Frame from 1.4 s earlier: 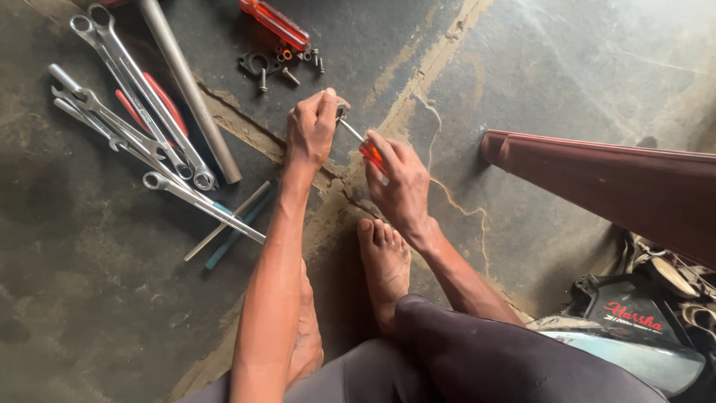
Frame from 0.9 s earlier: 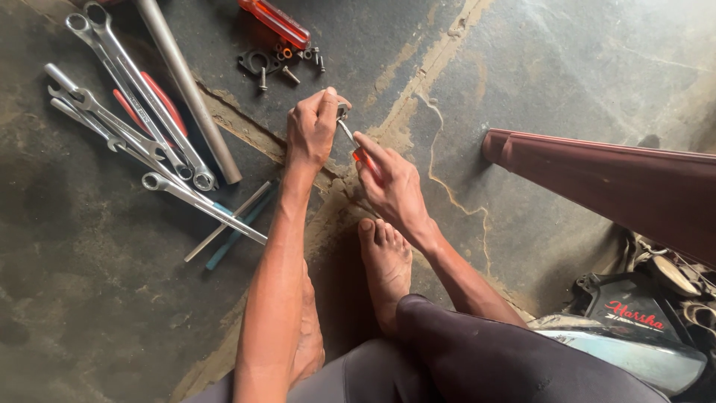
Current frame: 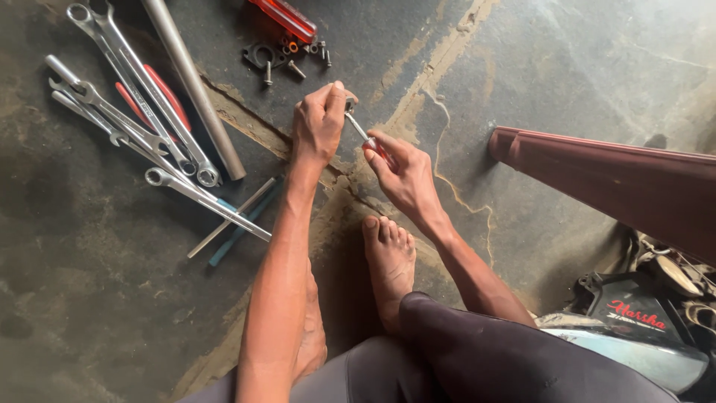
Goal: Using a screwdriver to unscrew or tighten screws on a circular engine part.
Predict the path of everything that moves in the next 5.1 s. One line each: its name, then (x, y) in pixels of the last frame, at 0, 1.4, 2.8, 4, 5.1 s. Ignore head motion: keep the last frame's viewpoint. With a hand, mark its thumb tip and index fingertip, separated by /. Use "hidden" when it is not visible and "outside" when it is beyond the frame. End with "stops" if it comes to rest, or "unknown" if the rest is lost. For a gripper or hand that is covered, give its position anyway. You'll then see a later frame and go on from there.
right hand: (368, 154)/(369, 132) (364, 157)/(361, 158) (361, 163)/(363, 142) (372, 145)/(358, 156) (376, 156)/(373, 126)

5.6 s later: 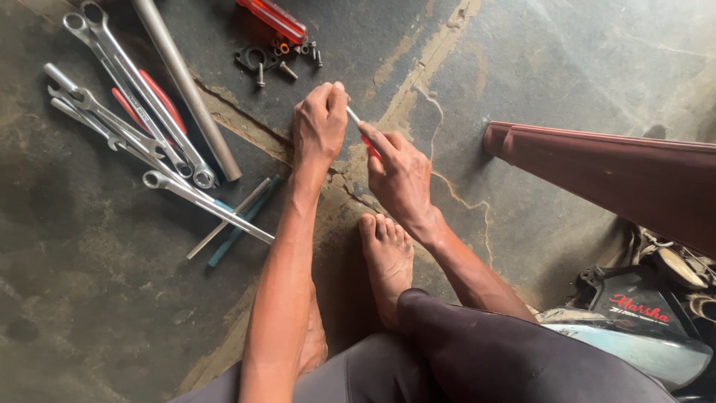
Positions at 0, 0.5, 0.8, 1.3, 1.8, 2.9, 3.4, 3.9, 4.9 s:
small orange-handled screwdriver: (367, 139) (364, 131) (365, 138) (367, 136) (352, 181) (351, 181) (349, 179) (355, 171) (356, 172)
left hand: (337, 83)/(342, 105) (333, 83)/(342, 102) (335, 83)/(342, 104) (338, 82)/(344, 108) (332, 122)/(325, 148) (327, 127)/(318, 143) stops
right hand: (373, 153)/(362, 125) (375, 147)/(361, 122) (377, 158)/(360, 126) (377, 154)/(362, 122) (354, 195)/(345, 165) (354, 190)/(341, 164) (349, 192)/(338, 165) (360, 180)/(345, 158) (358, 181)/(346, 156)

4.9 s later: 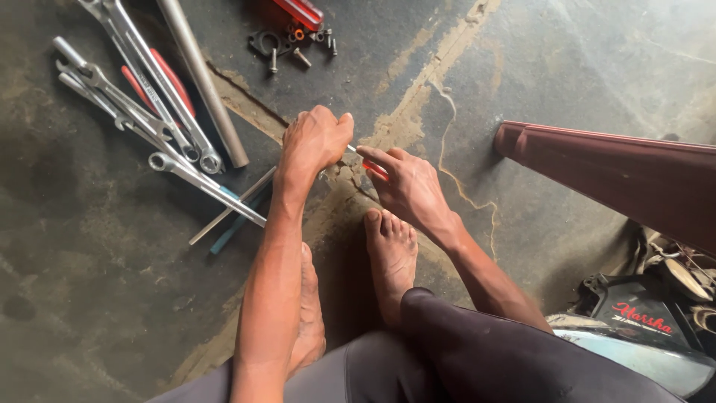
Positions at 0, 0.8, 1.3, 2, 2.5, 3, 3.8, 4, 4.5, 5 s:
small orange-handled screwdriver: (368, 163) (362, 174) (361, 178) (360, 170) (367, 160) (365, 161) (360, 169) (366, 167) (365, 170) (367, 158)
left hand: (345, 115)/(330, 136) (343, 116)/(331, 136) (344, 117)/(331, 138) (344, 116)/(333, 137) (344, 115)/(336, 142) (342, 116)/(334, 144) (345, 118)/(328, 140) (347, 117)/(329, 138) (346, 112)/(329, 136) (344, 99)/(334, 140)
right hand: (370, 173)/(359, 147) (362, 186)/(355, 157) (358, 188)/(353, 162) (361, 171)/(352, 163) (368, 169)/(361, 147) (366, 167)/(358, 146) (359, 168)/(353, 158) (357, 169)/(354, 157) (359, 173)/(354, 156) (366, 164)/(359, 144)

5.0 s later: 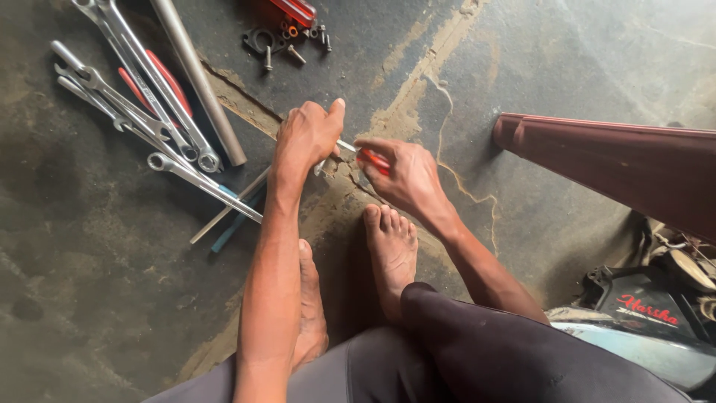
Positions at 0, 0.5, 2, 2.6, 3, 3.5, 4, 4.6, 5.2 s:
right hand: (364, 161)/(357, 141) (368, 166)/(361, 143) (362, 151)/(363, 132) (362, 152)/(363, 133) (363, 160)/(363, 137) (361, 166)/(363, 151) (365, 160)/(364, 138) (367, 163)/(369, 145) (366, 163)/(371, 148)

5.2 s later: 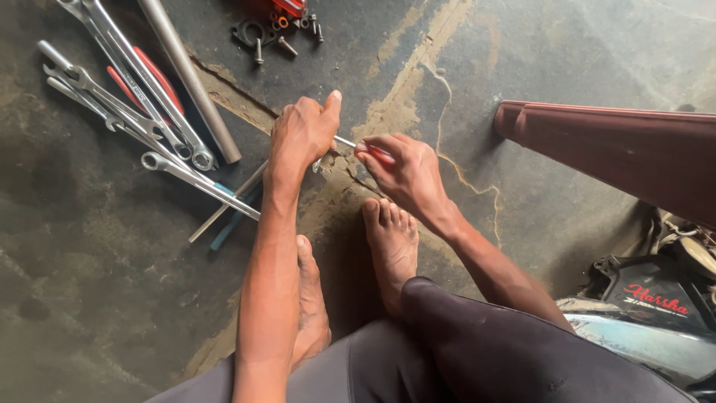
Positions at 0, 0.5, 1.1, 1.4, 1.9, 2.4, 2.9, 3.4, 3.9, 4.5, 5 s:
small orange-handled screwdriver: (364, 148) (357, 161) (357, 158) (358, 152) (356, 160) (357, 159) (357, 156) (356, 159) (364, 150) (364, 154) (362, 156)
right hand: (362, 157)/(367, 141) (357, 165)/(363, 162) (361, 159)/(365, 153) (368, 161)/(356, 138) (365, 161)/(355, 146) (367, 160)/(356, 143) (364, 164)/(357, 146) (362, 171)/(356, 151) (371, 160)/(359, 137) (367, 164)/(361, 141) (360, 166)/(359, 145)

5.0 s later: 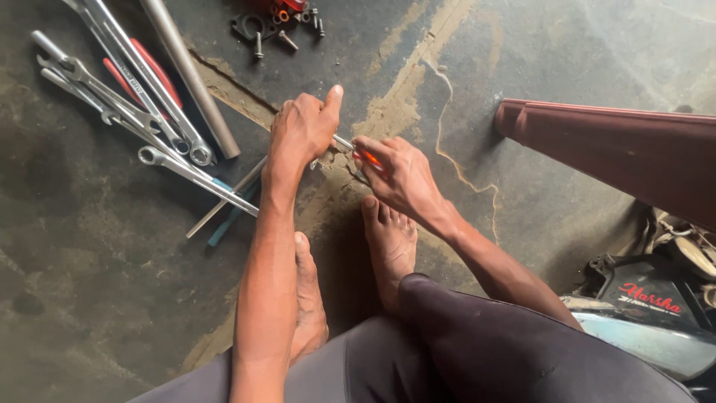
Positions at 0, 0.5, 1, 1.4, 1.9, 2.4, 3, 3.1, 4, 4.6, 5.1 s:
small orange-handled screwdriver: (361, 152) (360, 158) (356, 154) (349, 147) (348, 151) (357, 143) (356, 135) (351, 141) (348, 147) (344, 157) (354, 141)
rounded metal engine part: (315, 161) (319, 146) (315, 142) (313, 142) (312, 141) (312, 141) (314, 142) stops
left hand: (339, 85)/(329, 131) (327, 85)/(332, 128) (321, 82)/(331, 127) (318, 83)/(331, 128) (318, 81)/(331, 128) (319, 81)/(330, 128) (324, 82)/(330, 124) (322, 81)/(330, 124) (317, 77)/(330, 125) (306, 60)/(330, 125) (317, 59)/(331, 126)
right hand: (359, 163)/(358, 141) (353, 164)/(356, 152) (356, 156)/(357, 148) (348, 147)/(346, 162) (352, 151)/(342, 158) (356, 142)/(354, 152) (353, 144)/(352, 136) (352, 144)/(352, 134) (353, 137)/(340, 153) (352, 154)/(343, 172) (350, 155)/(355, 128)

